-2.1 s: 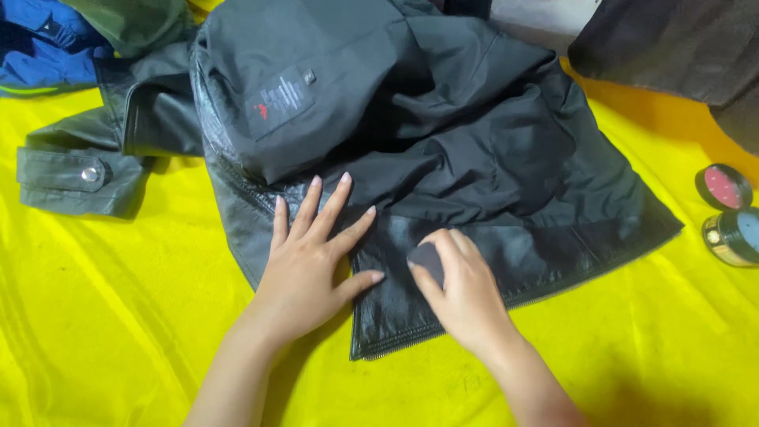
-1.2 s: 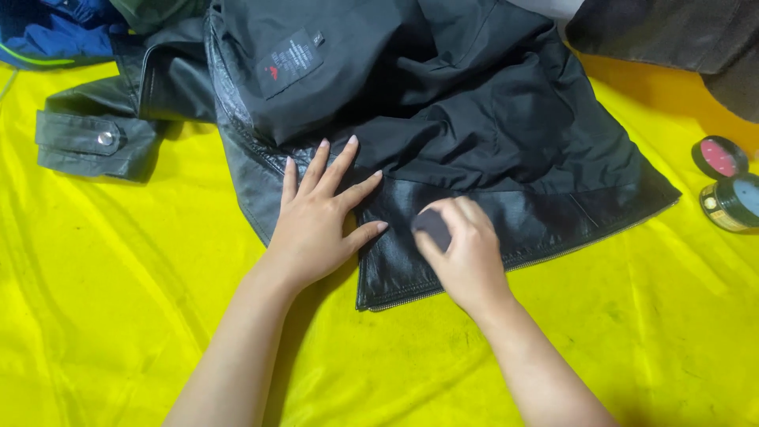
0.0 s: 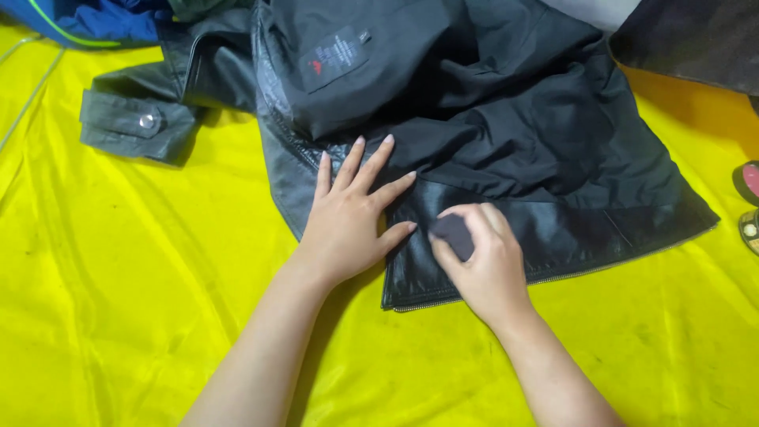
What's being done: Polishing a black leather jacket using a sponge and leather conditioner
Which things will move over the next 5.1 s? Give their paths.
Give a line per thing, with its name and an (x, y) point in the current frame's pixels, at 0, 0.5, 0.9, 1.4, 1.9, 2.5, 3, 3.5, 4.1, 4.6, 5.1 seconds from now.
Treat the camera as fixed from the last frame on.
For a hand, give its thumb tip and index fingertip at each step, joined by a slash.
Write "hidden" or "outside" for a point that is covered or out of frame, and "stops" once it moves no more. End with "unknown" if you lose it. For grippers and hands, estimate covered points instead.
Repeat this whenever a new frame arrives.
black sponge: (452, 235) (463, 235) (470, 235) (464, 210) (466, 202) (432, 243) (444, 256) (447, 247) (452, 249) (436, 268) (442, 233)
left hand: (415, 226)/(415, 177) (416, 226)/(418, 177) (416, 230)/(419, 179) (415, 230)/(421, 189) (405, 215)/(420, 190) (407, 222)/(420, 189) (411, 233)/(421, 189) (410, 237)/(421, 188) stops
right hand: (438, 240)/(443, 223) (452, 231)/(461, 218) (457, 237)/(466, 223) (453, 212)/(466, 198) (450, 204)/(464, 190) (418, 249)/(429, 232) (436, 261)/(442, 248) (437, 258)/(446, 240) (439, 260)/(444, 238) (425, 285)/(423, 263) (434, 246)/(435, 226)

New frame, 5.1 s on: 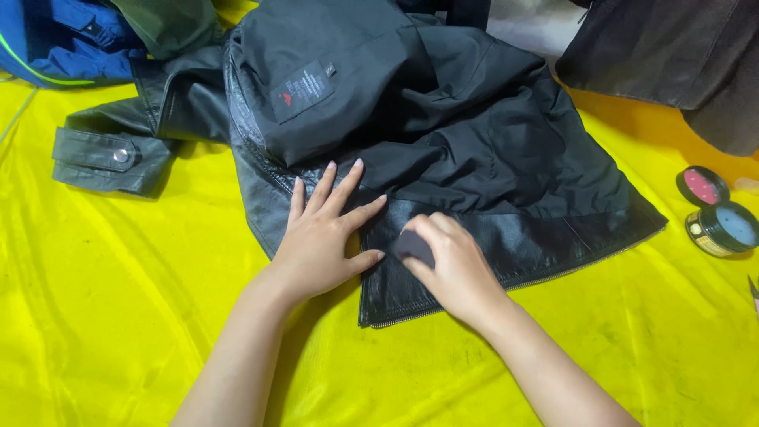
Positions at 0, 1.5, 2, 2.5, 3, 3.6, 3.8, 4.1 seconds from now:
black sponge: (413, 247) (503, 235) (554, 224) (668, 248) (649, 232) (670, 272) (687, 273) (509, 283)
black leather jacket: (414, 138) (414, 138) (420, 146) (417, 151) (413, 152) (406, 174) (409, 176) (408, 169)
left hand: (381, 256)/(387, 201) (380, 242)/(389, 200) (370, 214)/(373, 189) (385, 258)/(378, 233) (386, 277)/(356, 200) (353, 319)/(324, 231) (315, 283)/(305, 252) (441, 296)/(450, 268)
right hand: (406, 260)/(406, 241) (485, 236)/(504, 221) (537, 215)/(553, 213) (662, 233)/(668, 227) (637, 221)/(648, 219) (646, 263)/(662, 265) (663, 269)/(696, 265) (503, 284)/(504, 250)

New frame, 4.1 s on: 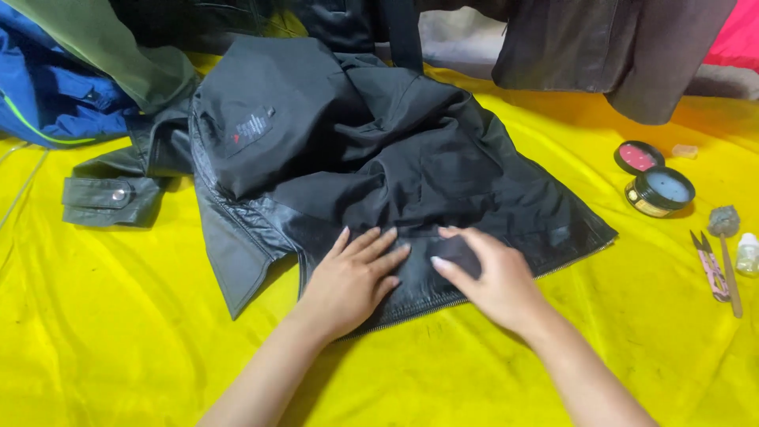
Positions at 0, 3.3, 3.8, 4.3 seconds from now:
black sponge: (454, 256) hidden hidden (712, 182)
left hand: (395, 274)/(403, 251) (417, 283)/(407, 232) (418, 287)/(406, 236) (414, 290)/(404, 239)

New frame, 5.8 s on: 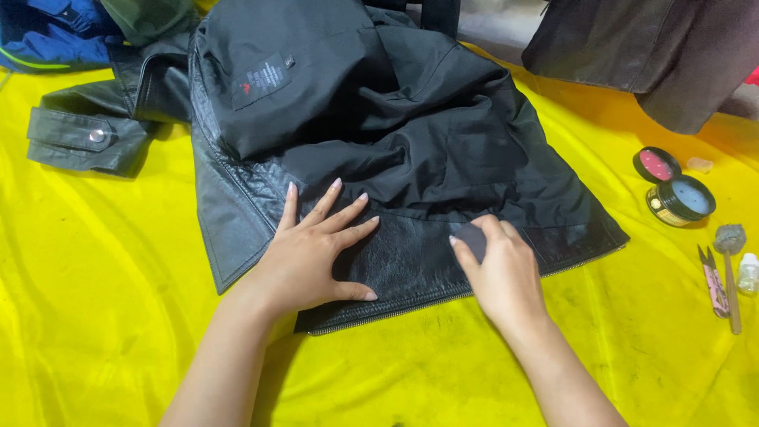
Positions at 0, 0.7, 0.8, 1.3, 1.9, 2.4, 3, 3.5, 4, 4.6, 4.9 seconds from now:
black sponge: (470, 240) (448, 272) (436, 285) (464, 277) (409, 304) (371, 311) (377, 315) (536, 260) (401, 249) (474, 239) (403, 249)
left hand: (375, 300)/(378, 218) (424, 295)/(407, 221) (417, 284)/(407, 222) (403, 260)/(401, 218) (369, 219)/(379, 204) (339, 184)/(363, 182) (386, 233)/(392, 205) (410, 277)/(399, 215) (410, 281)/(388, 207) stops
right hand: (451, 244)/(466, 234) (432, 272)/(445, 263) (424, 281)/(434, 269) (447, 288)/(443, 276) (406, 312)/(395, 295) (368, 323)/(357, 303) (363, 326)/(360, 310) (511, 265)/(520, 257) (392, 254)/(405, 234) (463, 240)/(479, 233) (395, 252)/(406, 238)

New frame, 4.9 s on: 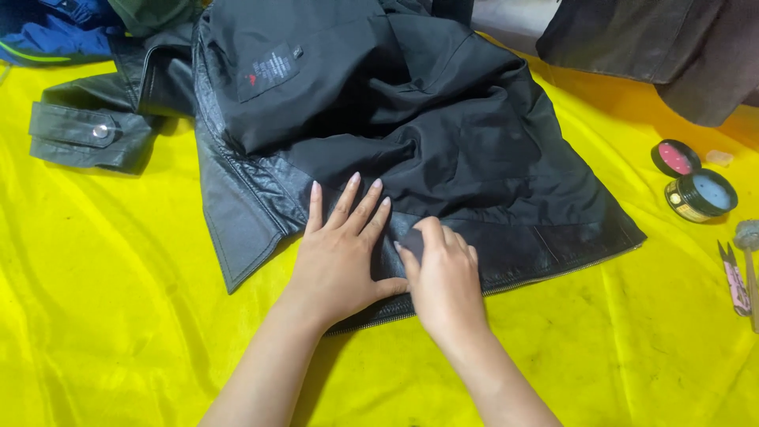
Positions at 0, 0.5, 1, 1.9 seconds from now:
black sponge: (410, 246) (496, 237) (470, 235) (481, 224)
left hand: (416, 283)/(390, 201) (417, 287)/(391, 200) (416, 288)/(390, 200) (417, 287)/(405, 213)
right hand: (403, 249)/(414, 234) (482, 238)/(500, 228) (459, 236)/(474, 227) (467, 224)/(483, 215)

